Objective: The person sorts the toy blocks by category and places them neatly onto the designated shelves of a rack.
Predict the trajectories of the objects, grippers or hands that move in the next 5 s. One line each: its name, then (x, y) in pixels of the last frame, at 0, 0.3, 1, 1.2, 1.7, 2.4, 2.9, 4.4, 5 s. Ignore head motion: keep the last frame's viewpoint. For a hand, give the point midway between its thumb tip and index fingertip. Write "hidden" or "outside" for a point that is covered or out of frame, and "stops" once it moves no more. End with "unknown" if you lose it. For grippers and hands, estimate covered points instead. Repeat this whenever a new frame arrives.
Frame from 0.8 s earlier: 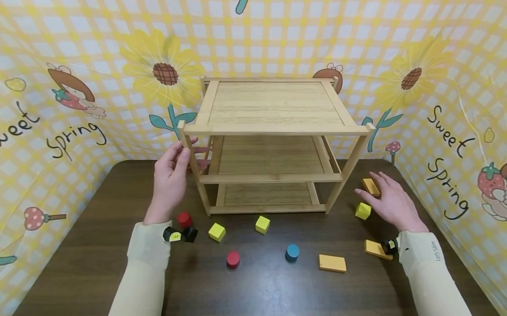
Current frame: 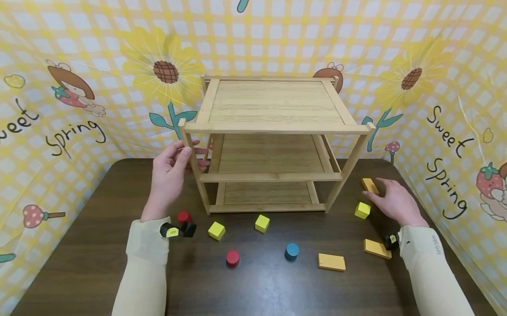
orange rectangular block: (370, 186) (370, 186) (369, 186) (370, 186) (369, 186) (372, 185) (374, 180) (373, 163) (379, 154)
right hand: (360, 184) (360, 188) (361, 191) (362, 191) (362, 190) (364, 189) (367, 184) (369, 167) (375, 159)

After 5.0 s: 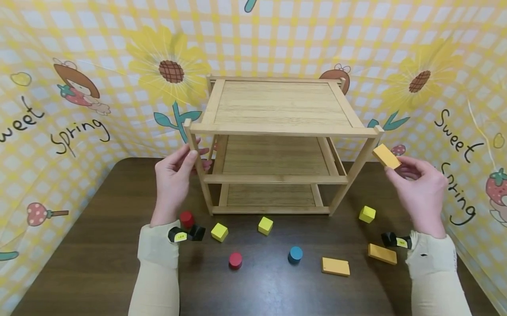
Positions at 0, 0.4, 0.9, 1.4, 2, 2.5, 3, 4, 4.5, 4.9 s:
orange rectangular block: (387, 157) (394, 155) (409, 149) (409, 145) (398, 144) (374, 144) (339, 148) (290, 136) (272, 124) (262, 116)
right hand: (381, 163) (388, 161) (402, 157) (405, 154) (396, 154) (373, 153) (339, 155) (292, 142) (274, 131) (265, 122)

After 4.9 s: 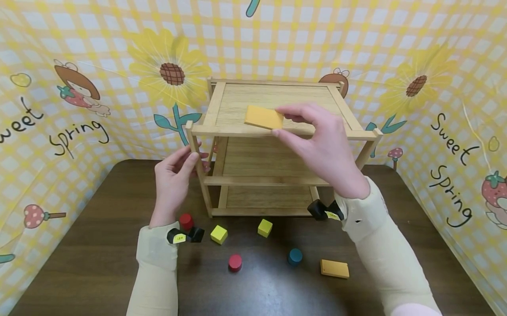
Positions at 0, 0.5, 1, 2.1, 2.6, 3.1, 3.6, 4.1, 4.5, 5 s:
orange rectangular block: (264, 118) (250, 110) (237, 109) (238, 117) stops
right hand: (266, 123) (252, 114) (239, 112) (239, 117) (246, 106) (256, 106) (263, 122) (271, 146) (278, 166) (292, 180)

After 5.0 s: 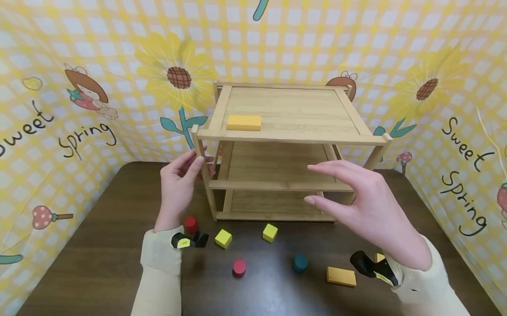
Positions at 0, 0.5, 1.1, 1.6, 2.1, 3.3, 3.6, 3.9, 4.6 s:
right hand: (299, 185) (311, 195) (315, 205) (316, 214) (316, 221) (318, 260) (321, 269) (323, 274) (325, 278)

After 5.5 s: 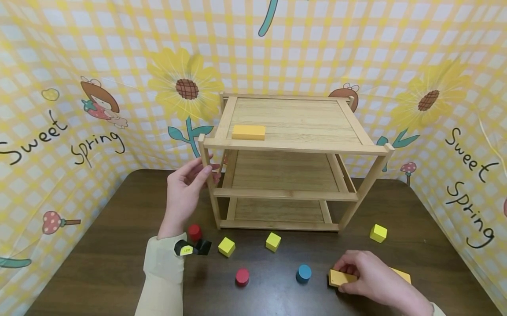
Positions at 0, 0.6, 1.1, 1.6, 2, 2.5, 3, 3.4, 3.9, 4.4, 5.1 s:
orange rectangular block: (343, 280) (337, 262) (334, 252) (331, 243) (329, 236) (326, 228) (325, 218) (326, 211) (323, 200) (320, 188) (318, 168)
right hand: (326, 280) (322, 263) (318, 251) (316, 242) (313, 234) (311, 227) (311, 218) (312, 212) (310, 202) (308, 191) (307, 171)

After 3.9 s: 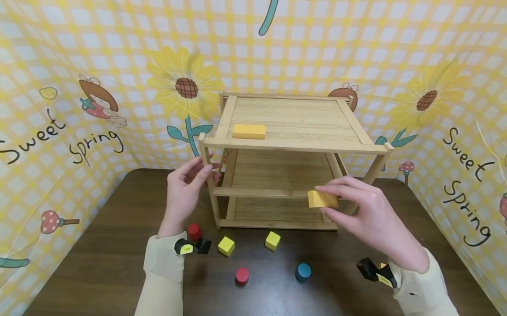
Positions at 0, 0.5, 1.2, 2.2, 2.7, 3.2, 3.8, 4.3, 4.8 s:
orange rectangular block: (323, 199) (321, 187) (319, 167) (313, 133) (309, 124) (306, 121) (294, 125) (292, 130) (293, 131)
right hand: (310, 201) (308, 190) (307, 170) (301, 137) (296, 126) (293, 121) (280, 127) (278, 131) (280, 131)

